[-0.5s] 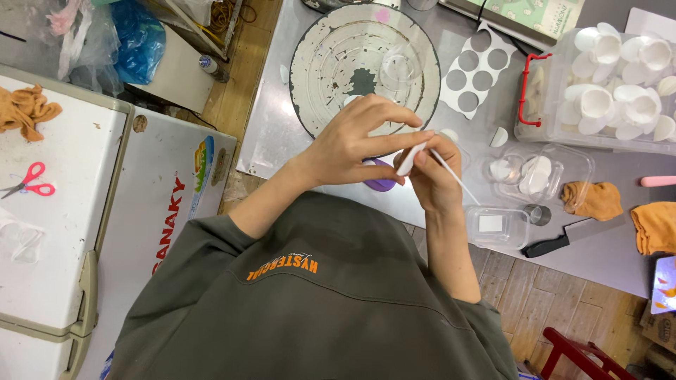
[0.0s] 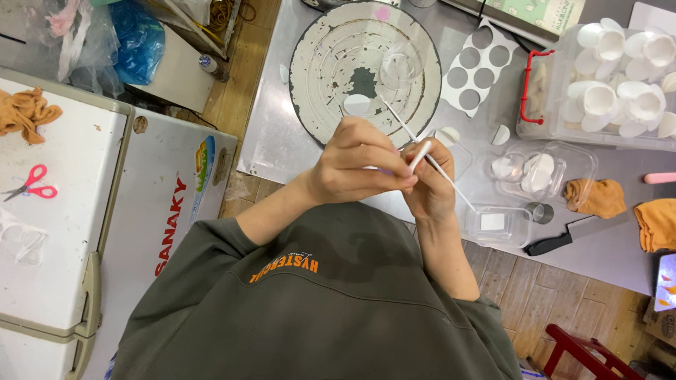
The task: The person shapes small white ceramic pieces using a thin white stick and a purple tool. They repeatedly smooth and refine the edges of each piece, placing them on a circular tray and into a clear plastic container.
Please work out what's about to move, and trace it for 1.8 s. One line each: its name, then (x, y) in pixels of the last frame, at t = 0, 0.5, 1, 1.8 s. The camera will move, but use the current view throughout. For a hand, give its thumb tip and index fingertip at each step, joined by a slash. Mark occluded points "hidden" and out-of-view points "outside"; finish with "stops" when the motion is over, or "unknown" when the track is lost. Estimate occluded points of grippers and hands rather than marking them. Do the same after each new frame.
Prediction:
small white ceramic piece: (419, 157) (416, 179) (411, 189) (410, 166)
thin white stick: (429, 155) (434, 159) (428, 165) (452, 163)
left hand: (410, 182)/(409, 182) (394, 215)/(400, 171) (412, 207)/(423, 159) (405, 181)/(421, 148)
right hand: (422, 161)/(415, 159) (427, 170)/(422, 167) (422, 181)/(416, 175) (416, 168)/(418, 144)

